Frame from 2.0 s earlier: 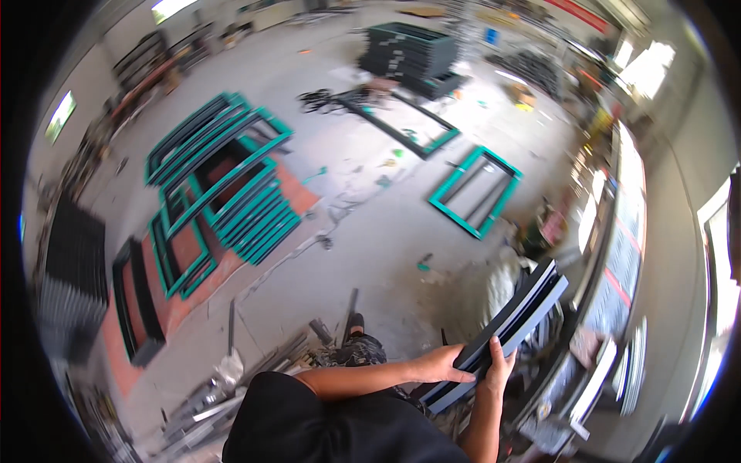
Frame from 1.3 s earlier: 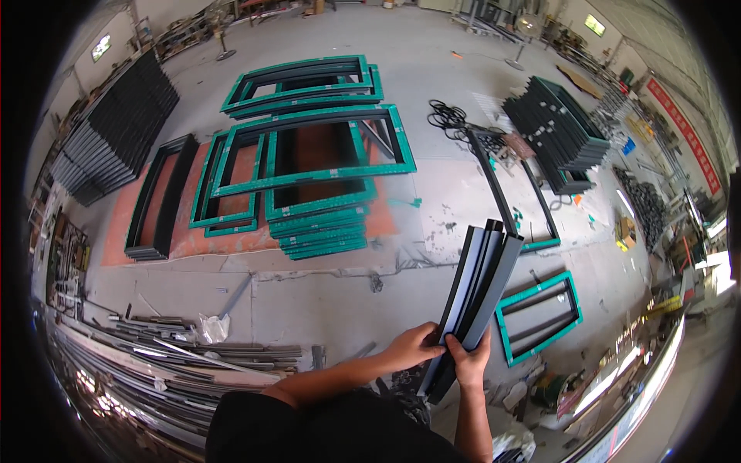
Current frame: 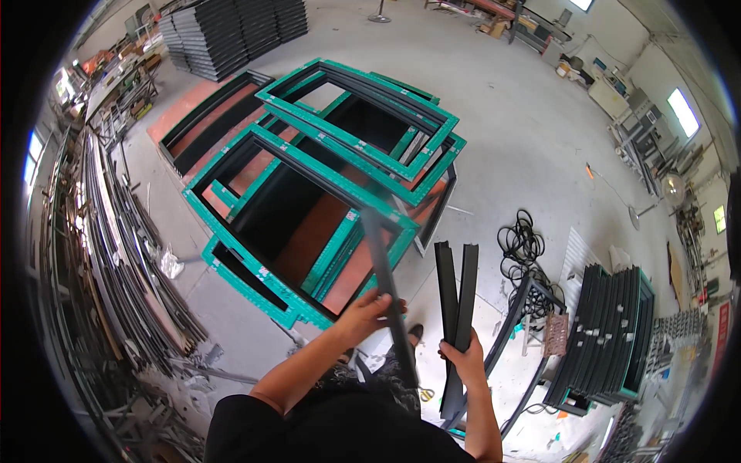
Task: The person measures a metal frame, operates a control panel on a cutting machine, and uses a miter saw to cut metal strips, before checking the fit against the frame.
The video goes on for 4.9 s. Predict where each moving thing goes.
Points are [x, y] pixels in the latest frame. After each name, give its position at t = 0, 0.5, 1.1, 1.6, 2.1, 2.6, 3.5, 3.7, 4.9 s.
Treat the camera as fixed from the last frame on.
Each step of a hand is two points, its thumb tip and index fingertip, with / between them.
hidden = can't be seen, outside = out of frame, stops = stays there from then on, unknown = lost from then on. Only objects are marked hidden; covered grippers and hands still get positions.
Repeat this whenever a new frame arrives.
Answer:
dark grey metal strip: [389, 299] [371, 278] [330, 250] [342, 217] [333, 212] [305, 229] [364, 278] [364, 282] [372, 287]
dark grey metal strip: [389, 299] [371, 278] [328, 251] [340, 220] [309, 230] [313, 246] [367, 295] [363, 302] [355, 308]
dark grey metal strip: [457, 328] [444, 217] [393, 163] stops
dark grey metal strip: [464, 324] [444, 217] [394, 160] [393, 155] stops
dark grey metal strip: [449, 324] [442, 219] [394, 169] stops
left hand: [387, 297]/[394, 294] [354, 274]/[370, 272] [313, 251]/[323, 246] [334, 221]/[341, 215] [302, 232]/[312, 225] [327, 236]/[315, 239] [370, 296]/[348, 281] [361, 300]/[352, 292] [356, 314]/[350, 306]
right hand: [442, 343]/[454, 329] [444, 237]/[447, 208] [406, 176]/[398, 152] [399, 175]/[393, 147] [376, 216]/[375, 214] [349, 242]/[343, 231] [384, 259]/[374, 257] [385, 265]/[376, 262] [382, 280]/[379, 275]

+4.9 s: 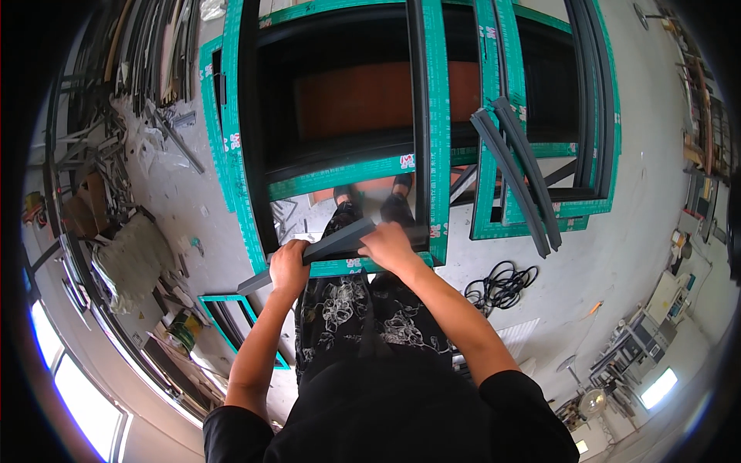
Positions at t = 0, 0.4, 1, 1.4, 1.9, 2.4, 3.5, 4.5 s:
dark grey metal strip: [347, 249] [346, 246] [345, 248] [345, 250] [347, 250] [349, 250] [343, 249] [361, 256]
dark grey metal strip: [310, 253] [306, 251] [305, 247] [301, 243] [302, 245] [305, 248] [311, 259] [271, 175]
left hand: [305, 261]/[309, 247] [302, 261]/[305, 244] [305, 256]/[304, 247] [308, 260]/[307, 242] [311, 258]/[310, 245] [313, 265]/[312, 249] [323, 264]/[319, 246] [276, 187]/[302, 162]
right hand: [363, 253]/[367, 243] [359, 256]/[363, 243] [373, 251]/[368, 241] [385, 251]/[390, 247] [391, 256]/[397, 245] [391, 256]/[395, 241] [398, 258]/[400, 243] [292, 247]/[299, 215]

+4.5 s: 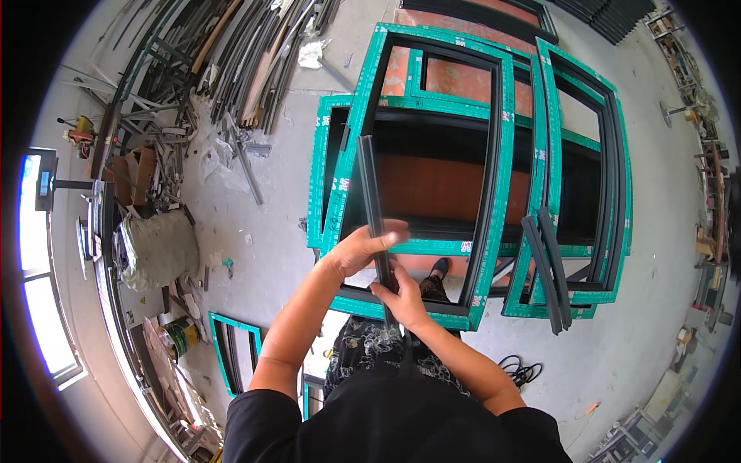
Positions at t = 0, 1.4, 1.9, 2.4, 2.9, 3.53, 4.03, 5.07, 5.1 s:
dark grey metal strip: [376, 226] [283, 227] [218, 156] [319, 56] [417, 56] [422, 52] [422, 51] stops
green-taped window frame: [426, 168] [426, 168] [426, 168] [426, 168] [430, 166] [416, 172] [412, 165] [414, 156] [413, 155]
left hand: [391, 234]/[401, 224] [278, 257]/[266, 223] [216, 215]/[211, 210] [279, 106]/[287, 84] [351, 45]/[355, 42] [387, 53]/[391, 52] stops
right hand: [372, 287]/[382, 264] [324, 247]/[322, 233] [214, 188]/[224, 184] [312, 85]/[312, 90] [413, 70]/[409, 73] [402, 64]/[404, 68] [405, 64]/[405, 68] [404, 57]/[405, 61] [404, 56]/[406, 61]

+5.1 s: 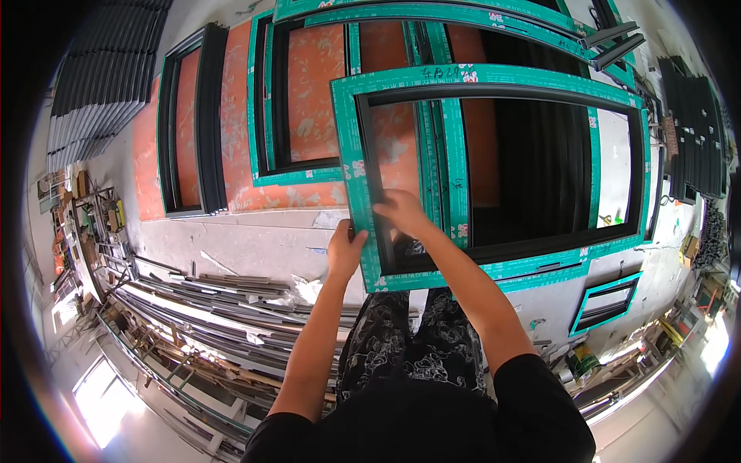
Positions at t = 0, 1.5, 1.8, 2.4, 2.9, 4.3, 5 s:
dark grey metal strip: [374, 185] [389, 205] [389, 205] [389, 205] [389, 205] hidden hidden
dark grey metal strip: [614, 44] [614, 44] [614, 44] [614, 44] [614, 44] [594, 13] outside
dark grey metal strip: [610, 35] [610, 35] [610, 35] [610, 35] [610, 35] [619, 55] [661, 28]
dark grey metal strip: [617, 52] [617, 52] [617, 52] [617, 52] [617, 52] [616, 57] [659, 37]
green-taped window frame: [498, 174] [518, 179] [541, 192] stops
left hand: [364, 233]/[355, 231] [355, 236]/[316, 216] [438, 238]/[412, 225] [610, 233]/[609, 225] [640, 189]/[636, 181] [600, 49]/[599, 55] [656, 37]/[637, 33]
right hand: [374, 207]/[375, 203] [493, 270]/[500, 269] [539, 309]/[544, 304] [628, 277]/[628, 270] [655, 229]/[653, 226] [612, 21]/[602, 16] outside

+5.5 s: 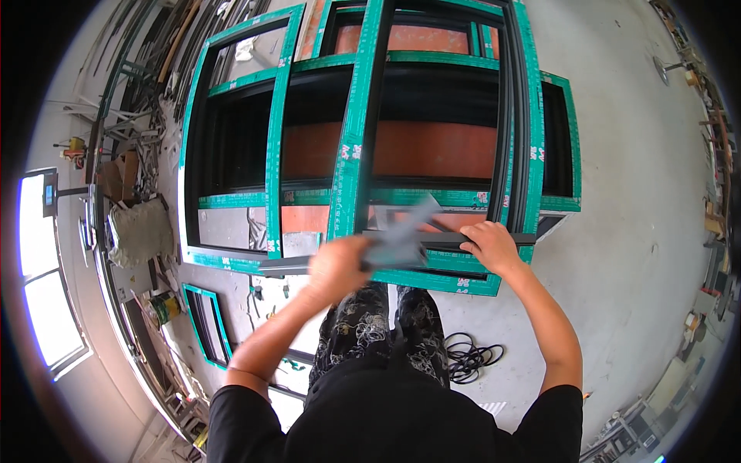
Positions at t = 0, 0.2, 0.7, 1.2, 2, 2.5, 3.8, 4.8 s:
dark grey metal strip: [449, 238] [438, 241] [434, 240] [454, 244] [424, 245] [437, 245] [435, 207] [435, 207]
dark grey metal strip: [376, 249] [396, 272] [386, 253] [398, 237] [386, 261] [382, 252] [437, 247] [417, 258]
dark grey metal strip: [342, 262] [372, 276] [365, 259] [369, 254] [362, 264] [363, 263] [376, 252] [346, 274]
left hand: [368, 271]/[372, 244] [403, 285]/[404, 267] [387, 269]/[390, 248] [380, 260]/[384, 241] [384, 273]/[387, 259] [378, 272]/[382, 252] [377, 261]/[374, 244] [371, 270]/[376, 254]
right hand: [462, 246]/[465, 232] [457, 247]/[458, 236] [454, 245]/[458, 235] [446, 250]/[447, 242] [459, 255]/[459, 248] [456, 272]/[450, 232] [453, 283]/[461, 258] [419, 262]/[405, 249]

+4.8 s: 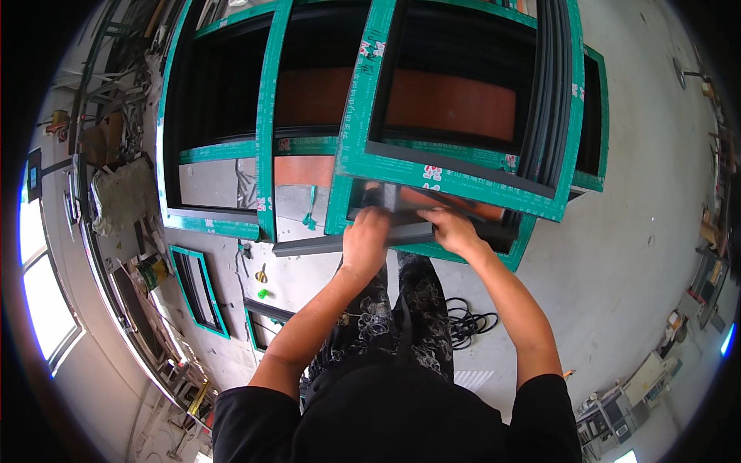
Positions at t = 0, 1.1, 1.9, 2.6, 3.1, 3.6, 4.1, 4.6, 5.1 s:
dark grey metal strip: [438, 225] [437, 230] [427, 229] [429, 229] [426, 227] [426, 227] [426, 227] [426, 227] [418, 228]
dark grey metal strip: [353, 241] [360, 237] [352, 242] [348, 246] [425, 273] [471, 226] [450, 225] [443, 234] [438, 230]
left hand: [379, 235]/[387, 216] [373, 236]/[384, 212] [380, 243]/[389, 212] [381, 239]/[389, 211] [442, 285]/[446, 260] [416, 253]/[410, 216] [409, 243]/[397, 215] [385, 242]/[383, 214] [349, 212]/[327, 206]
right hand: [435, 228]/[419, 211] [414, 234]/[414, 228] [458, 244]/[458, 233] [463, 249]/[467, 235] [410, 300]/[419, 274] [480, 265]/[493, 259] [467, 262]/[479, 253] [460, 262]/[468, 249] [456, 251]/[462, 237]

